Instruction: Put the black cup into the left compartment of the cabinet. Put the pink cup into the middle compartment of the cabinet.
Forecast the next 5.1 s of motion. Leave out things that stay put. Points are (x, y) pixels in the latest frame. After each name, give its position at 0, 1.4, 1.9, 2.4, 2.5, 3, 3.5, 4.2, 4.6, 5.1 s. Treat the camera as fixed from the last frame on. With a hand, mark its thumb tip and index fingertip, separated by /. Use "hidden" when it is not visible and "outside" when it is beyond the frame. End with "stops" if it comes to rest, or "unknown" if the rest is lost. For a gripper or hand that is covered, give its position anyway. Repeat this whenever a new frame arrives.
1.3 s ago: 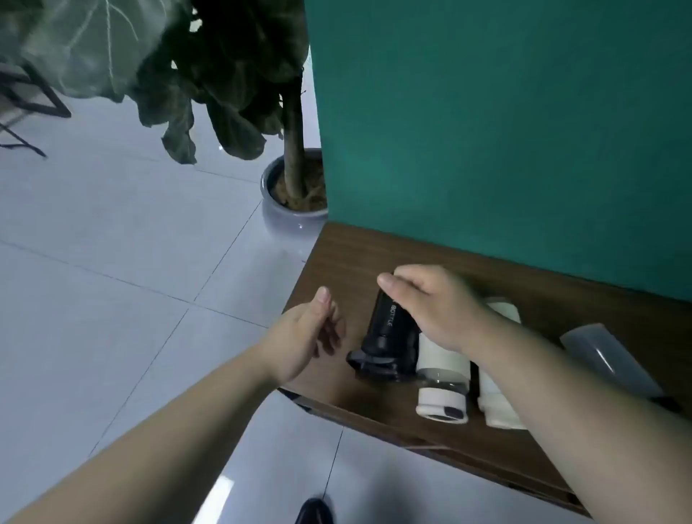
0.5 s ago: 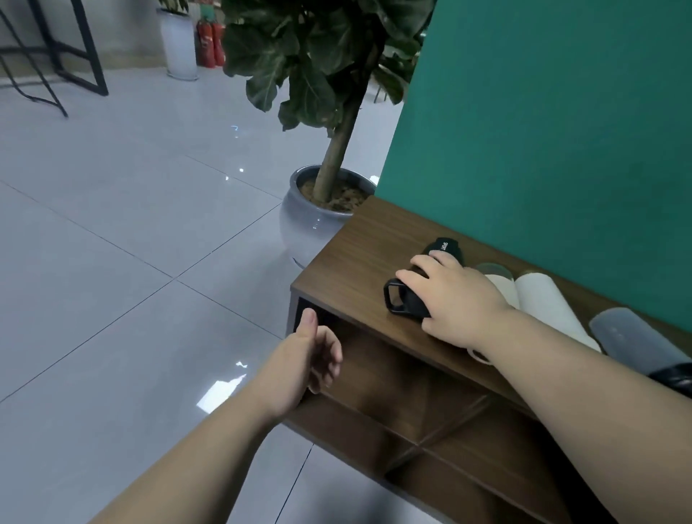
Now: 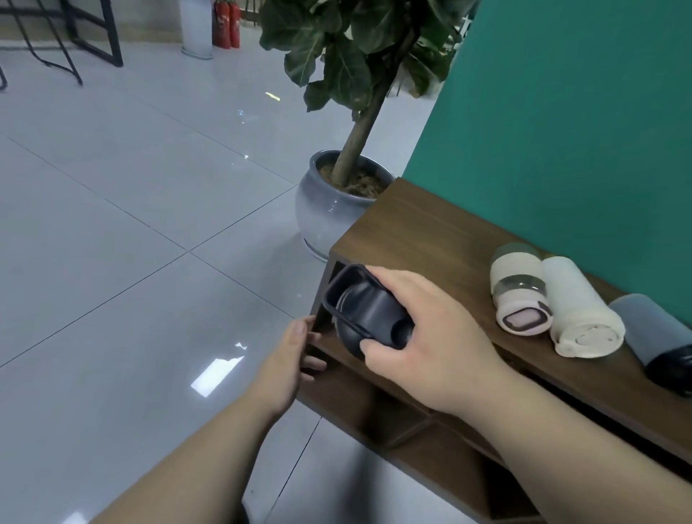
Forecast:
black shaker cup: (370, 317) (354, 325) stops
glass cup with pink lid and cream sleeve: (519, 290) (519, 290) (519, 290) (519, 290) (519, 290) (519, 290) (519, 290) (506, 279) (425, 378) (405, 377)
left hand: (300, 324)/(317, 319) (357, 354)/(341, 324) (335, 350)/(325, 332) (326, 349)/(325, 330) (327, 349)/(325, 330) (327, 353)/(326, 328) (374, 356)/(371, 349) (397, 366)/(401, 367) (391, 410)/(396, 348) (394, 404)/(392, 366)
right hand: (364, 344)/(362, 270) (353, 353)/(361, 319) (358, 364)/(360, 342) (353, 368)/(356, 346) (351, 367)/(356, 346) (361, 376)/(370, 350) (435, 362)/(435, 335) (489, 314)/(535, 289) (461, 395)/(476, 343) (409, 390)/(440, 347)

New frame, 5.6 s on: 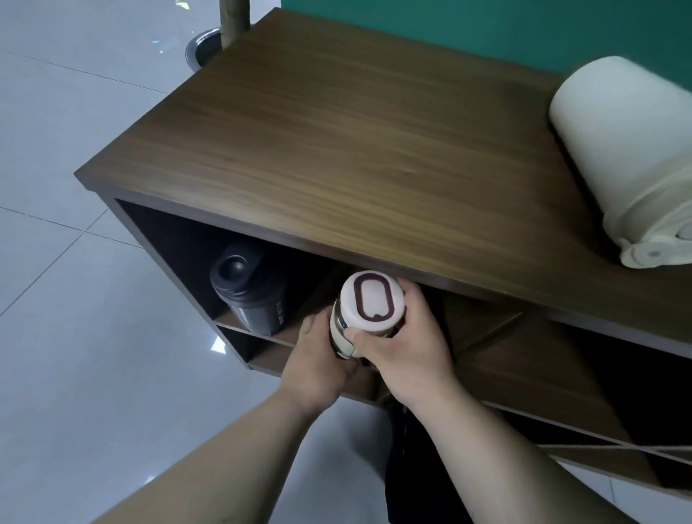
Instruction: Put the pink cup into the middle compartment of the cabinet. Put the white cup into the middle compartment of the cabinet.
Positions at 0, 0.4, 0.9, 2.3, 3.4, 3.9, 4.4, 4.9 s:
white lidded travel cup: (633, 162) (633, 162) (633, 162) (631, 140) (553, 389) (526, 359) (528, 359) (541, 362)
left hand: (358, 359)/(347, 314) (366, 352)/(336, 291) (358, 354)/(332, 293) (446, 370)/(446, 337) (538, 461)/(513, 401) (501, 405)/(490, 363) (497, 389)/(463, 350) (489, 387)/(461, 348)
right hand: (343, 337)/(369, 288) (341, 334)/(372, 281) (338, 335)/(381, 278) (597, 207)/outside (585, 469)/(636, 344) (539, 400)/(567, 342) (527, 395)/(557, 339) (523, 391)/(571, 331)

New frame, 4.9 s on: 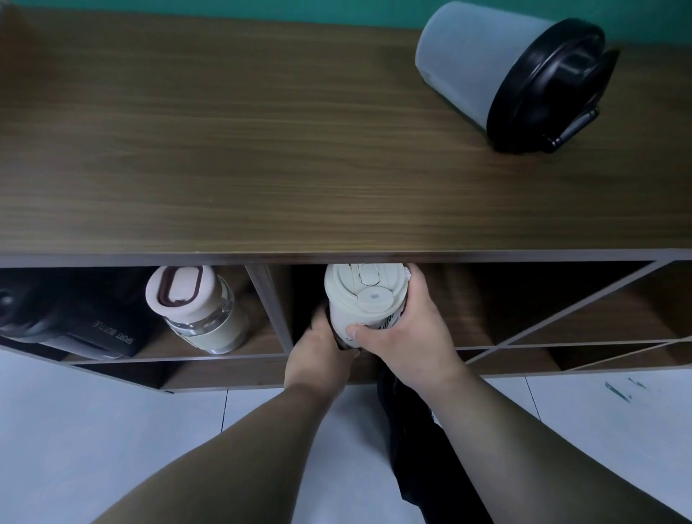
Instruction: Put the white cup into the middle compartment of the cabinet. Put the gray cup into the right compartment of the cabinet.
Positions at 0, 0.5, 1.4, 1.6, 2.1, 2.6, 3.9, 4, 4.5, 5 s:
translucent gray shaker cup with black lid: (515, 78) (515, 78) (499, 62) (490, 64) (544, 263) (479, 338) (451, 305) stops
left hand: (357, 338)/(331, 310) (364, 361)/(322, 297) (361, 360)/(361, 338) (357, 365)/(361, 357) (397, 416)/(399, 327) (491, 413)/(452, 331) (447, 344)/(418, 302) (445, 344)/(417, 300) (441, 343)/(417, 305) (444, 349)/(417, 297)
right hand: (345, 335)/(378, 267) (374, 351)/(422, 258) (493, 58)/(670, 32) (493, 34)/(628, 48) (672, 342)/(659, 183) (482, 384)/(544, 270) (455, 336)/(479, 265) (454, 336)/(481, 267) (449, 331)/(481, 270) (459, 340)/(501, 260)

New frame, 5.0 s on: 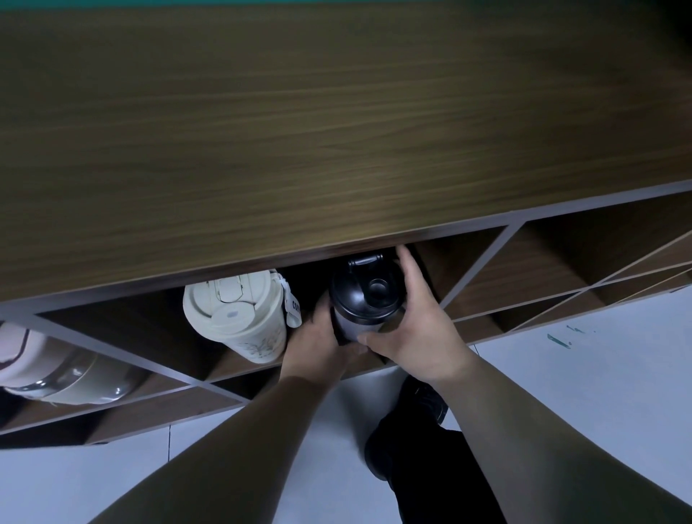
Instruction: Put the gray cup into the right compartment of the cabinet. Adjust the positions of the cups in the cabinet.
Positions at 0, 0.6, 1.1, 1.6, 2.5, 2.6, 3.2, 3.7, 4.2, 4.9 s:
glass cup with pink lid and cream sleeve: (63, 367) (63, 367) (63, 367) (63, 367) (63, 367) (63, 367) (63, 367) (63, 367) (34, 361) outside
translucent gray shaker cup with black lid: (364, 298) (364, 297) (363, 296) (380, 295) stops
left hand: (364, 343)/(333, 293) (325, 297)/(327, 292) (338, 301)/(341, 291) (316, 393)/(307, 373) (256, 349)/(226, 299) (255, 349)/(226, 299) (207, 431)/(212, 405) (59, 445)/(47, 421) (75, 396)/(38, 355) (67, 395)/(44, 351)
right hand: (355, 339)/(395, 243) (402, 292)/(390, 254) (400, 296)/(389, 258) (366, 335)/(374, 251) (201, 353)/(232, 276) (202, 353)/(230, 277) (123, 421)/(150, 350) (12, 446)/(74, 338) outside/(48, 298) outside

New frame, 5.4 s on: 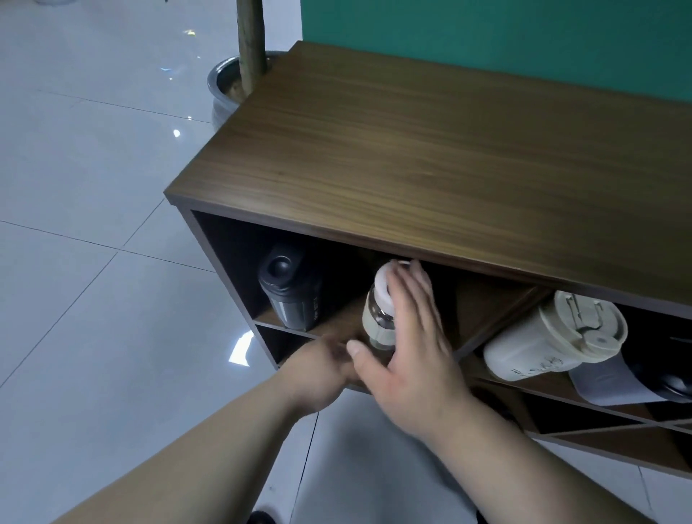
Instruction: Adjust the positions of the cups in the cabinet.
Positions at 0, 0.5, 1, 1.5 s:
black shaker cup: (291, 287) (296, 287) (304, 279) (304, 278)
left hand: (367, 371)/(366, 373) (302, 334)/(275, 297) (302, 319)/(279, 289) (299, 312)/(277, 289)
right hand: (353, 341)/(384, 267) (270, 303)/(330, 243) (266, 306)/(322, 244) (269, 304)/(322, 248)

